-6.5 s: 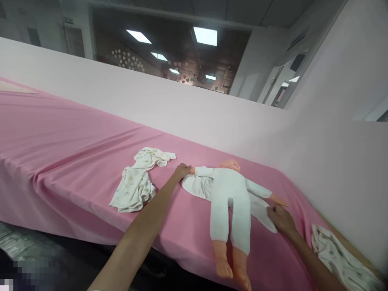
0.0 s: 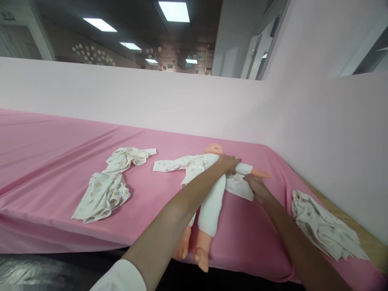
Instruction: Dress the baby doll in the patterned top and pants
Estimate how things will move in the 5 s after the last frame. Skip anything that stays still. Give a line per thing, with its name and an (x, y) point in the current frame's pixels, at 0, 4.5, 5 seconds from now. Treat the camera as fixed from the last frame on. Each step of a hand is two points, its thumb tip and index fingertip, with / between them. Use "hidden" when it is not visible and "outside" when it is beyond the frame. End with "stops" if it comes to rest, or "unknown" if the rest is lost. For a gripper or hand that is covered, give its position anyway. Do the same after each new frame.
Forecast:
patterned baby top: (198, 167) hidden (210, 169)

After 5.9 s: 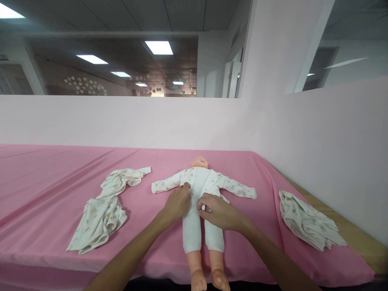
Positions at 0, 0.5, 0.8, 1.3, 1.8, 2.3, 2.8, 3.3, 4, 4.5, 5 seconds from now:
left hand: (187, 194)/(190, 190) (198, 171)/(193, 169) (194, 167)/(195, 170) (197, 167)/(198, 168) (197, 167)/(198, 171) (198, 166)/(199, 167) (198, 167)/(198, 171) (196, 167)/(196, 171) (192, 177)/(193, 180) (194, 174)/(193, 177) (192, 176)/(192, 180)
right hand: (203, 212)/(202, 216) (212, 173)/(217, 175) (209, 161)/(212, 162) (202, 164)/(201, 166) (203, 165)/(200, 169) (202, 165)/(198, 166) (201, 167)/(197, 168) (202, 169)/(199, 166) (210, 175)/(210, 176) (210, 173)/(210, 174) (203, 173)/(202, 174)

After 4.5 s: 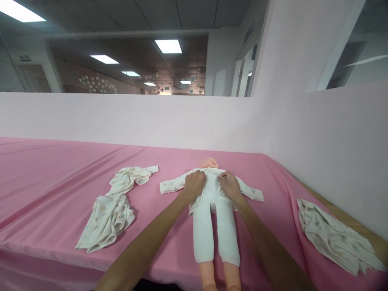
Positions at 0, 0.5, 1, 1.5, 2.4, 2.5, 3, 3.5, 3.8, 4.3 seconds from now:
left hand: (204, 176)/(202, 179) (202, 178)/(201, 182) (205, 174)/(204, 176) (206, 175)/(206, 179) (206, 176)/(204, 179) (207, 182)/(205, 182) (201, 188)/(202, 192) (204, 188)/(205, 194) (204, 189)/(204, 194) (203, 188)/(200, 194)
right hand: (220, 176)/(220, 177) (213, 176)/(212, 176) (214, 174)/(210, 175) (212, 176)/(207, 175) (213, 179)/(210, 172) (217, 182)/(214, 176) (222, 187)/(218, 188) (213, 188)/(208, 186) (213, 191)/(208, 188) (210, 192)/(203, 190)

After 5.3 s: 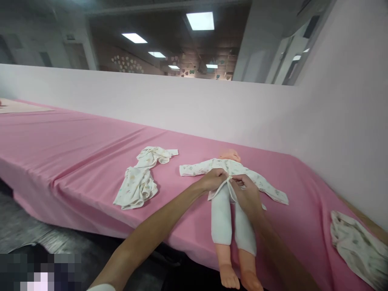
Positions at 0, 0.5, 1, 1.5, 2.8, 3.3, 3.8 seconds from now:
patterned baby top: (230, 172) (238, 181) (241, 183) stops
patterned baby pants: (361, 247) (361, 247) (384, 270) (373, 234) hidden hidden hidden
left hand: (228, 176)/(227, 180) (232, 190)/(226, 185) (221, 174)/(217, 180) (255, 194)/(247, 174) (270, 168)/(263, 162) (385, 153)/(337, 153) (343, 150)/(343, 152)
right hand: (232, 179)/(231, 177) (253, 210)/(250, 200) (357, 251)/(364, 245) (354, 215)/(335, 198) outside (353, 168)/(343, 151) (370, 167)/(365, 181)

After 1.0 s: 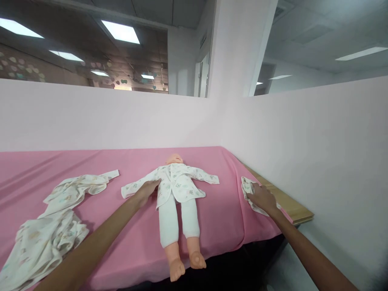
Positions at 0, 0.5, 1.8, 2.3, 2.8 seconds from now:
patterned baby pants: (256, 196) (231, 181) (221, 186) (207, 205) (210, 204)
left hand: (164, 178)/(163, 185) (184, 185)/(180, 170) (180, 162)/(179, 158) (209, 140)/(202, 143) (205, 141)/(209, 141)
right hand: (249, 193)/(252, 188) (233, 174)/(228, 168) (231, 139)/(244, 150) (205, 151)/(203, 142) (211, 148)/(211, 156)

